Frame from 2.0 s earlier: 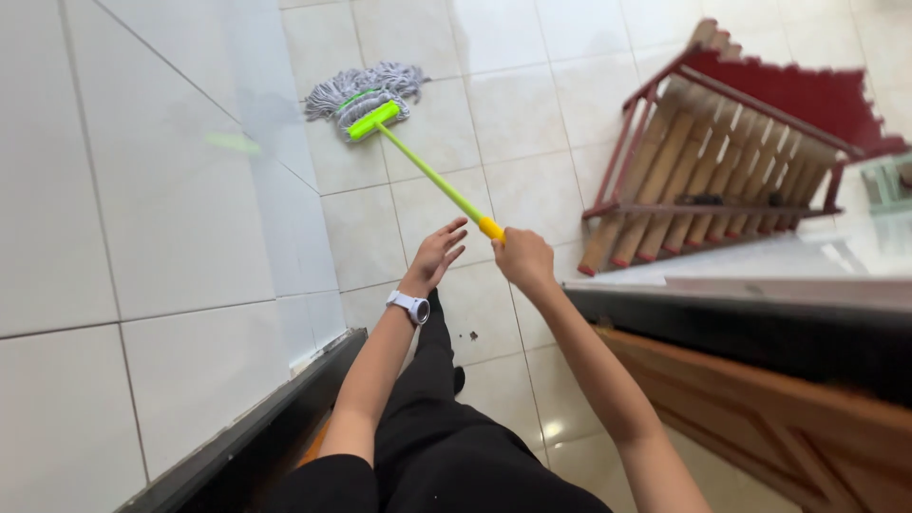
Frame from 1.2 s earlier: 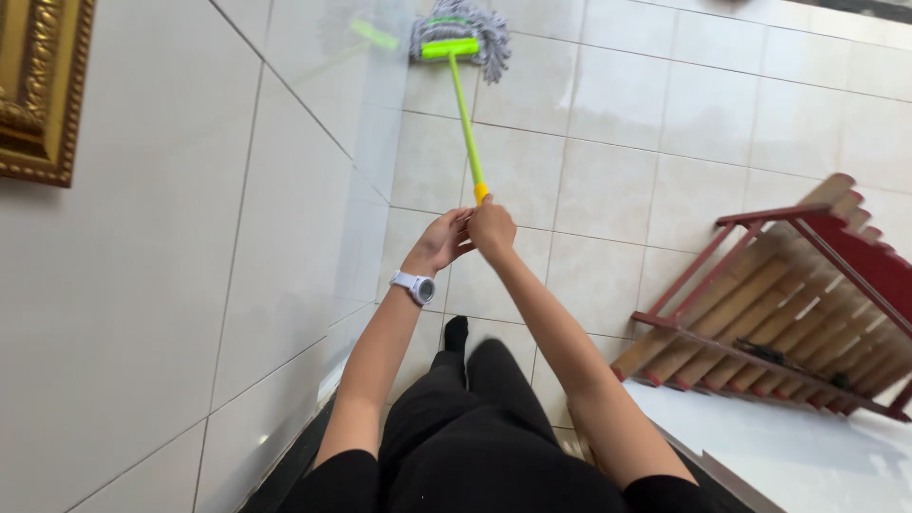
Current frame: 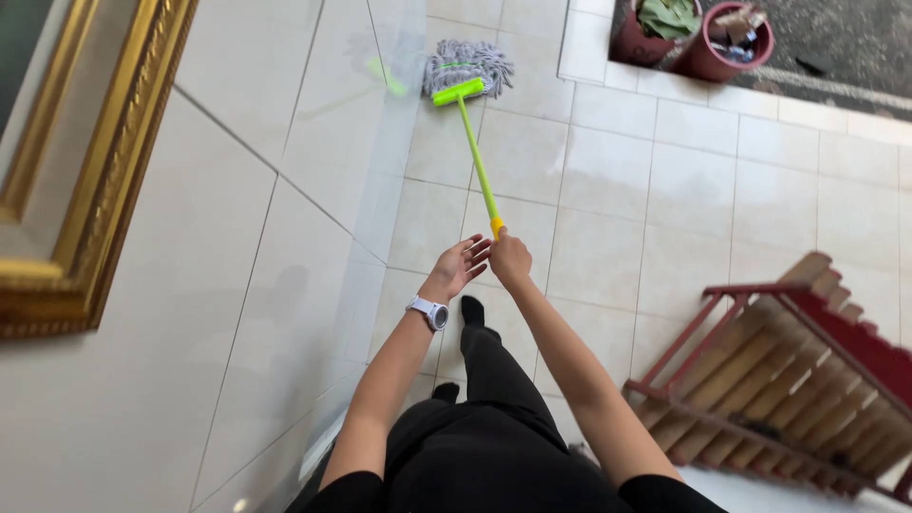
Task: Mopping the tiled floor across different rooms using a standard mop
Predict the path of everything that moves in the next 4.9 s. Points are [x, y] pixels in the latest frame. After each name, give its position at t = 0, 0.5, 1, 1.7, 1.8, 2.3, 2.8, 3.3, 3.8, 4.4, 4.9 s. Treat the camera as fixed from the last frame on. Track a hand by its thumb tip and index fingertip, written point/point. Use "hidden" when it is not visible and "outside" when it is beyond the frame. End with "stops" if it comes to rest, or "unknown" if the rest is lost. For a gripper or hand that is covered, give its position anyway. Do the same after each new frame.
green-handled string mop: [475, 154] [464, 267] [472, 243] [530, 450] [530, 485] [512, 486] [489, 384] [495, 458] outside outside outside
left hand: [472, 242]/[483, 235] [492, 330]/[503, 324] [493, 344]/[509, 332] [560, 498]/[569, 494] outside outside [493, 426]/[504, 421] [505, 507]/[515, 492] outside outside outside
right hand: [496, 242]/[503, 231] [497, 393]/[504, 369] [504, 332]/[509, 321] outside outside outside outside/[526, 497] outside outside outside outside

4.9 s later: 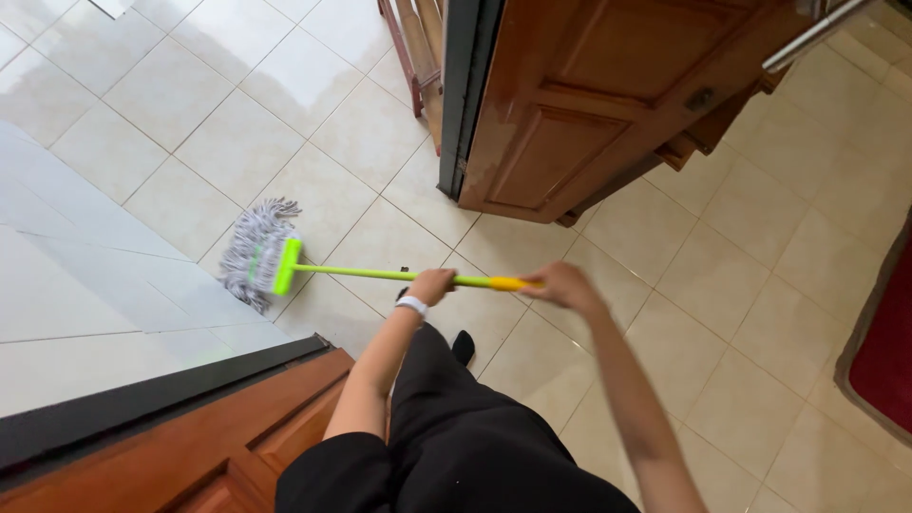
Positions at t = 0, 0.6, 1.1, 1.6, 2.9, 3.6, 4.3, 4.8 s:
green-handled string mop: [362, 272] [435, 283] [339, 281] [376, 288] [462, 247] [666, 337] [726, 385] [660, 350]
left hand: [457, 290]/[453, 280] [532, 298]/[530, 285] [428, 294]/[425, 284] [459, 309]/[458, 296] [505, 280]/[509, 272] [701, 375]/[720, 374] [772, 434]/[772, 425] [686, 387]/[688, 377]
right hand: [521, 293]/[520, 284] [607, 296]/[609, 280] [476, 295]/[477, 286] [526, 320]/[525, 313] [584, 305]/[581, 297] [889, 452]/[872, 445] outside [801, 443]/[796, 438]

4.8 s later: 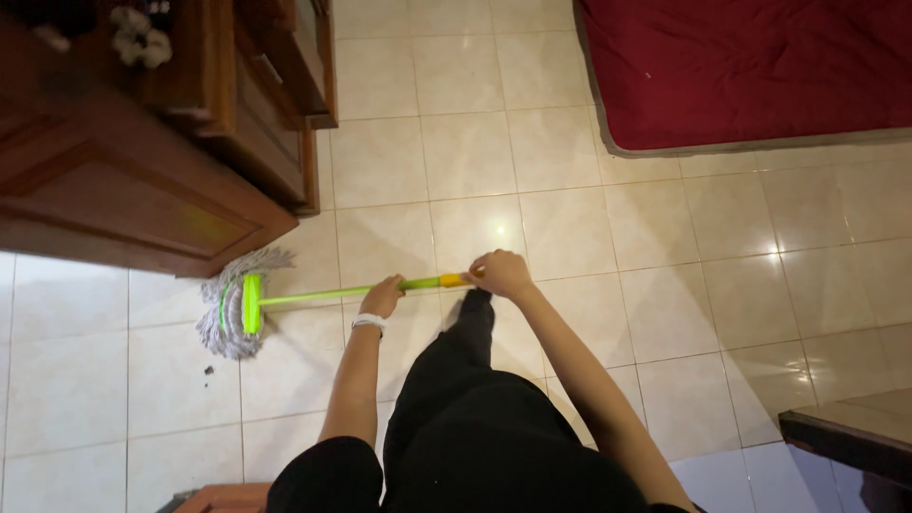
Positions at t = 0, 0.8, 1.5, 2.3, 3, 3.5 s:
green-handled string mop: [328, 294] [509, 179] [606, 63] outside outside outside
left hand: [406, 291]/[406, 281] [565, 196]/[566, 191] [636, 98]/[636, 102] [569, 5]/[565, 13] outside outside
right hand: [465, 277]/[470, 271] [663, 161]/[670, 156] [730, 82]/[741, 91] [578, 28]/[580, 29] outside outside

